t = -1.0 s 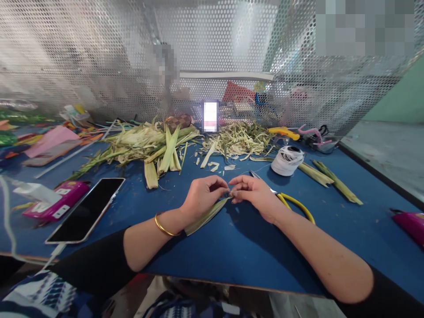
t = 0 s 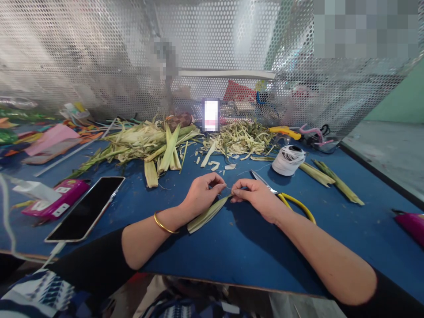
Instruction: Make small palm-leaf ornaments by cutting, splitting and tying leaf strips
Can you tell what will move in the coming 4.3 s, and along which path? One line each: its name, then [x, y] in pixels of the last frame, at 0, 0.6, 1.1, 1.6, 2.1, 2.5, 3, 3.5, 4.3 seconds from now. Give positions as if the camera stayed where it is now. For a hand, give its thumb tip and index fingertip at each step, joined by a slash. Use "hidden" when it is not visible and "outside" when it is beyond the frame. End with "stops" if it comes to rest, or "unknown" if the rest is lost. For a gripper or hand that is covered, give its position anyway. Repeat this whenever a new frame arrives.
bunch of pale green palm-leaf strips: [210, 214] [213, 209] [219, 221] [220, 221] [221, 225] [223, 227] [223, 228] [222, 228] [214, 223]
right hand: [231, 193]/[233, 195] [243, 202]/[239, 207] [229, 191]/[230, 200] [230, 194]/[225, 192] [229, 188]/[231, 193] [229, 191]/[232, 197] [229, 192]/[232, 198] [228, 189]/[230, 193] [230, 190]/[232, 194]

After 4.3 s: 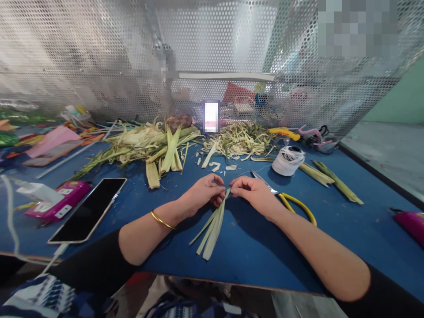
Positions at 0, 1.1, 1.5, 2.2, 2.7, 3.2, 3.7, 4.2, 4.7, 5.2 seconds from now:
bunch of pale green palm-leaf strips: [216, 223] [217, 220] [218, 219] [218, 218] [218, 219] [218, 219] [219, 219] [214, 221] [213, 210] [216, 209]
left hand: [227, 189]/[223, 185] [232, 192]/[227, 194] [233, 189]/[226, 192] [231, 188]/[226, 191] [231, 188]/[226, 190] [232, 190]/[227, 190] [231, 193]/[227, 192] stops
right hand: [231, 190]/[234, 194] [234, 184]/[230, 184] [226, 199]/[231, 203] [231, 190]/[235, 197] [230, 193]/[236, 201] [232, 196]/[236, 202] [237, 189]/[228, 176] [231, 193]/[226, 185] [227, 190]/[226, 187] [228, 189]/[230, 192]

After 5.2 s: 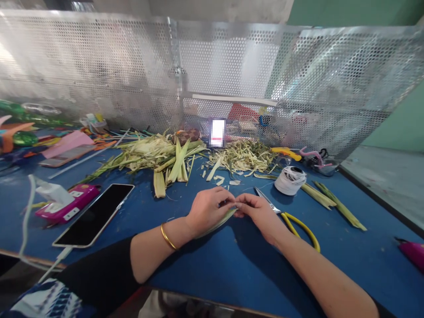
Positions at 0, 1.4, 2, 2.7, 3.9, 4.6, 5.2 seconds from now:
bunch of pale green palm-leaf strips: [220, 223] [215, 231] [222, 233] [215, 212] [204, 178] [205, 175] [209, 178]
scissors with red and yellow handles: [284, 216] [284, 216] [284, 216] [284, 216] [273, 209] [243, 214] [244, 220]
left hand: [235, 203]/[235, 206] [228, 197]/[226, 202] [232, 196]/[230, 198] [235, 195]/[228, 202] [217, 178]/[214, 181] [214, 177]/[213, 178] [214, 180]/[216, 182]
right hand: [234, 204]/[234, 207] [232, 204]/[235, 211] [230, 202]/[233, 208] [233, 199]/[234, 204] [282, 216]/[281, 209] [264, 205]/[237, 210] [255, 198]/[232, 221]

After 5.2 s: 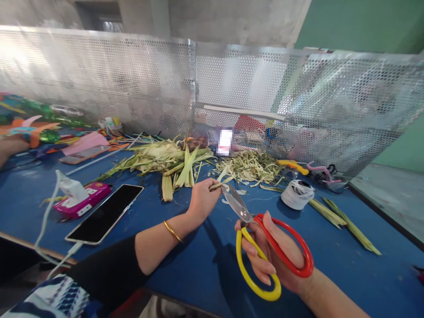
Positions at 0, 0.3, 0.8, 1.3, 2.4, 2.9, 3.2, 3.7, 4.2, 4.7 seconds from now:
bunch of pale green palm-leaf strips: [217, 185] [217, 186] [219, 186] [219, 187] [212, 186] [214, 184] [221, 203] [237, 224] [225, 188] [227, 183]
scissors with red and yellow handles: [254, 229] [252, 229] [256, 228] [260, 227] [259, 222] [271, 234] stops
left hand: [222, 188]/[223, 190] [223, 188]/[223, 190] [223, 189]/[223, 192] [224, 189]/[224, 192] [228, 186]/[220, 190] [229, 165]/[223, 178] [231, 186]/[239, 192] [235, 193]/[243, 214] [243, 201]/[247, 201] [244, 198]/[246, 205]
right hand: [263, 209]/[240, 230] [261, 211]/[237, 230] [261, 209]/[237, 226] [263, 210]/[241, 227] [261, 230]/[257, 219] [268, 227]/[260, 215] [270, 216]/[263, 209] [248, 203]/[245, 212] [242, 205]/[241, 216] [243, 208]/[238, 214]

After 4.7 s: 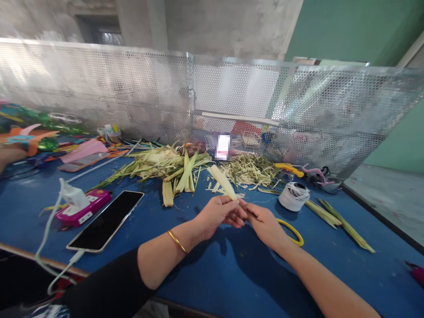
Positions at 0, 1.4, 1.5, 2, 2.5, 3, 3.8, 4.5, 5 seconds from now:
bunch of pale green palm-leaf strips: [227, 187] [245, 197] [240, 195] [242, 200] [245, 203] [245, 205] [232, 205] [237, 211] [237, 206]
left hand: [244, 201]/[246, 208] [250, 216]/[248, 221] [249, 215]/[247, 220] [249, 226]/[251, 224] [243, 207]/[249, 219] [251, 219]/[252, 229] [241, 212]/[252, 216] [238, 209]/[241, 210] [248, 210]/[248, 215]
right hand: [243, 211]/[238, 217] [247, 203]/[248, 202] [248, 202]/[250, 201] [244, 209]/[244, 210] [246, 206]/[247, 210] [245, 209]/[242, 213] [245, 213]/[240, 208] [244, 216]/[239, 218] [253, 202]/[249, 206]

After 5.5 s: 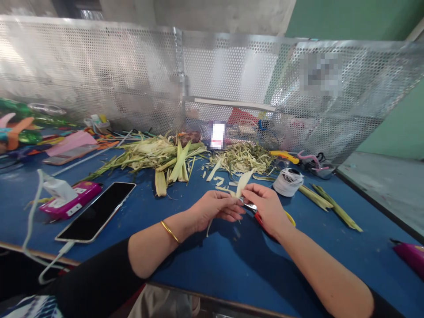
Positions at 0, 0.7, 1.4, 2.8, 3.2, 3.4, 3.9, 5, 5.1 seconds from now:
bunch of pale green palm-leaf strips: [238, 192] [234, 200] [235, 196] [233, 193] [227, 194] [226, 193] [238, 210] [238, 224] [239, 223]
left hand: [241, 199]/[242, 205] [240, 214]/[248, 214] [233, 195]/[242, 201] [230, 189]/[231, 192] [226, 183]/[229, 187] [226, 183]/[228, 186] [241, 197]/[238, 204] [241, 211]/[241, 215] [243, 210]/[241, 214]
right hand: [241, 190]/[242, 196] [235, 200]/[239, 209] [243, 198]/[239, 200] [243, 196]/[240, 196] [244, 207]/[232, 209] [242, 205]/[230, 204] [237, 194]/[239, 189] [231, 201]/[238, 209] [234, 199]/[237, 204]

